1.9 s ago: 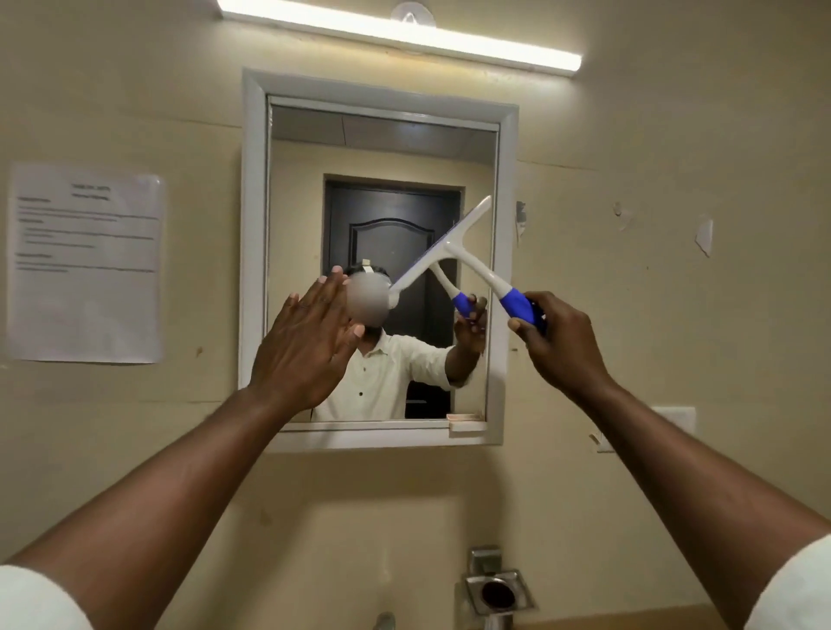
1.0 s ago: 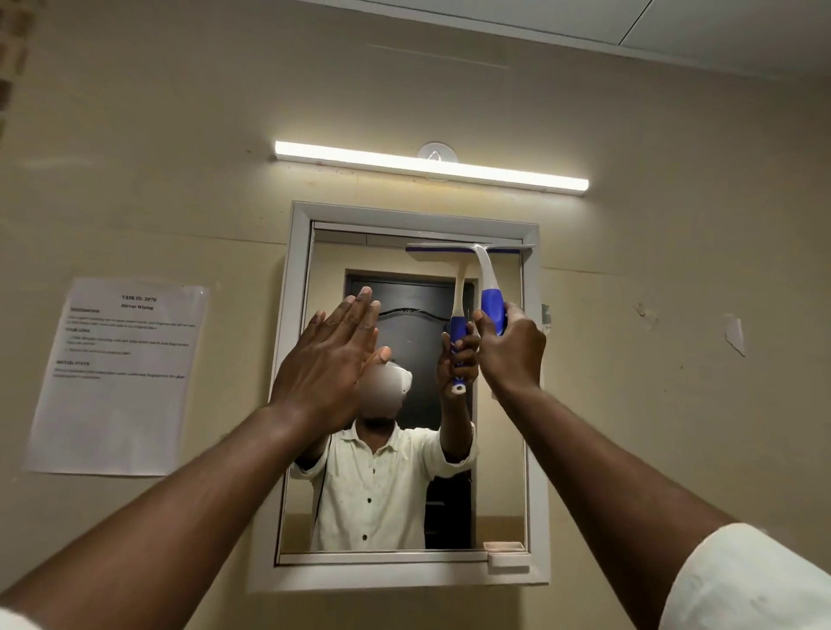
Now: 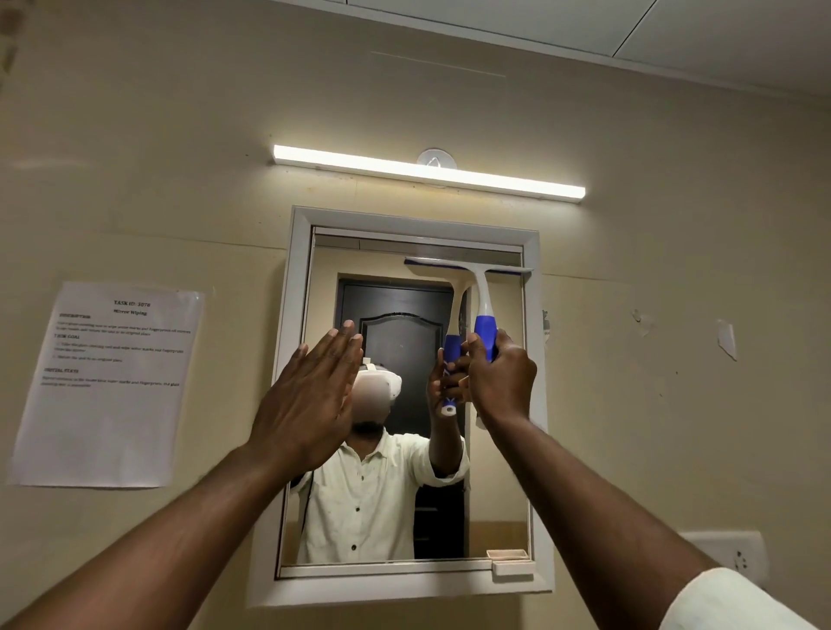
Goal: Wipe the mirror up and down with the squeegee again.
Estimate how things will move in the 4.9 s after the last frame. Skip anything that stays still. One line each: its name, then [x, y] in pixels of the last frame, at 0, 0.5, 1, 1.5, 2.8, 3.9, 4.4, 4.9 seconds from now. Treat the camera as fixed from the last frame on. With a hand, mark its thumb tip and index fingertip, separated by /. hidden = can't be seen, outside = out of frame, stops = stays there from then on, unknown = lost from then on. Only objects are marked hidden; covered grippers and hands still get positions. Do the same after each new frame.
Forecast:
white squeegee with blue handle: [484, 309] [485, 352] [483, 418] [488, 521] [478, 595] [389, 286] [381, 312] [375, 376]
left hand: [355, 382]/[357, 329] [372, 412]/[367, 358] [360, 470]/[353, 410] [363, 553]/[356, 487] [336, 595]/[328, 523] [307, 382]/[298, 326] [302, 398]/[290, 341] [293, 440]/[284, 380]
right hand: [474, 332]/[487, 330] [475, 379]/[482, 382] [475, 447]/[478, 446] [480, 559]/[485, 557] outside [371, 309]/[390, 309] [363, 337]/[383, 336] [355, 407]/[373, 403]

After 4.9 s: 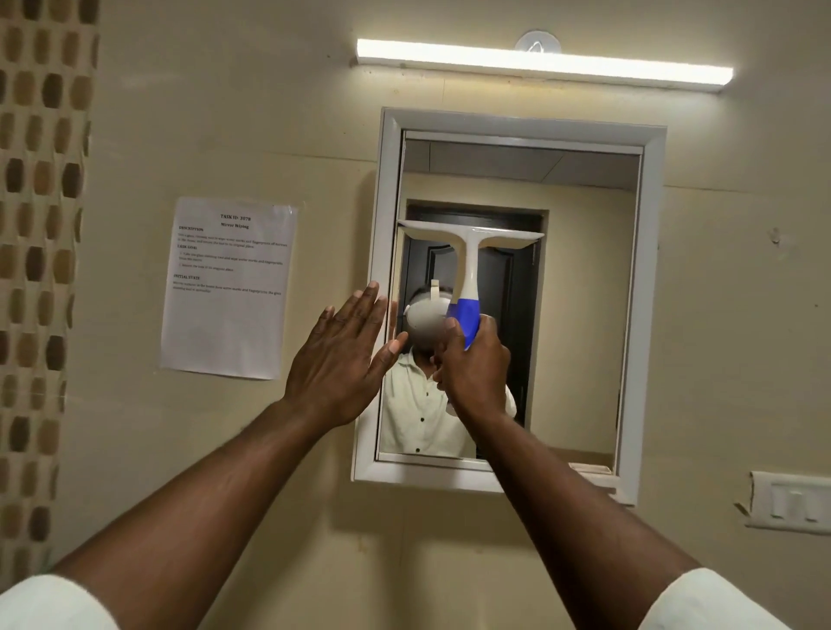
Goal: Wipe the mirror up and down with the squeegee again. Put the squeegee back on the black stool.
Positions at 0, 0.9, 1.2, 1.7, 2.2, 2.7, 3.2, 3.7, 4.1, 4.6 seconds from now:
white squeegee with blue handle: [469, 288] [456, 462] [452, 516] [452, 546] [452, 544] [444, 476] [403, 450] [290, 498] [202, 571] outside
left hand: [397, 341]/[383, 287] [375, 450]/[362, 395] [372, 489]/[362, 433] [375, 539]/[363, 479] [370, 541]/[359, 480] [365, 518]/[350, 454] [318, 523]/[298, 452] [202, 589]/[187, 507] outside/[70, 593] outside
right hand: [449, 317]/[465, 315] [435, 499]/[445, 510] [428, 560]/[439, 573] [431, 592]/[444, 604] [433, 589]/[444, 601] [428, 517]/[435, 534] [390, 496]/[393, 501] [279, 550]/[281, 554] [185, 623]/[194, 627] outside

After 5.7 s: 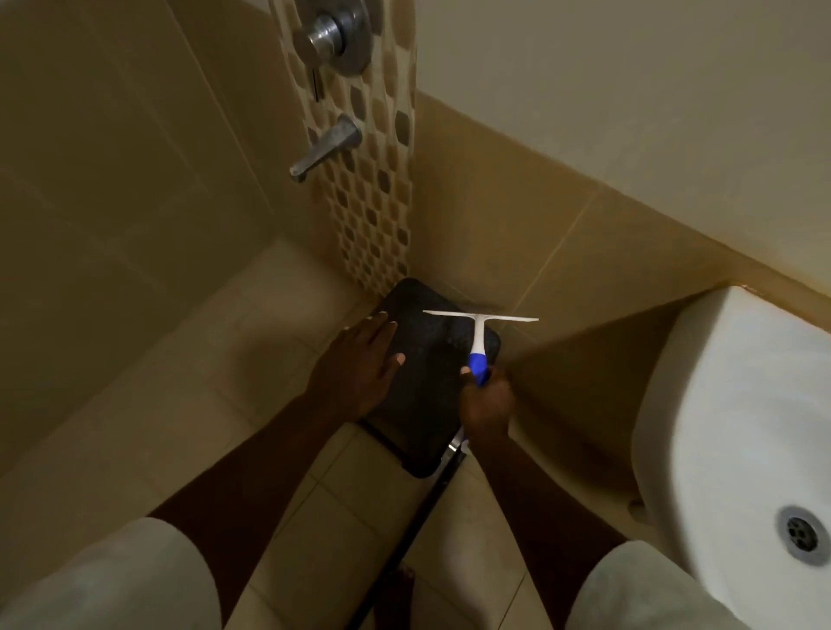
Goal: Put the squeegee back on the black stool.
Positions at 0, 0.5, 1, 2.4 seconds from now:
white squeegee with blue handle: [478, 348] [457, 351] [448, 349] [434, 349]
left hand: [399, 353]/[391, 317] [394, 374]/[386, 342] [391, 383]/[383, 352] [385, 387]/[376, 358]
right hand: [464, 368]/[478, 371] [445, 367]/[461, 372] [432, 363]/[454, 367] [419, 361]/[433, 364]

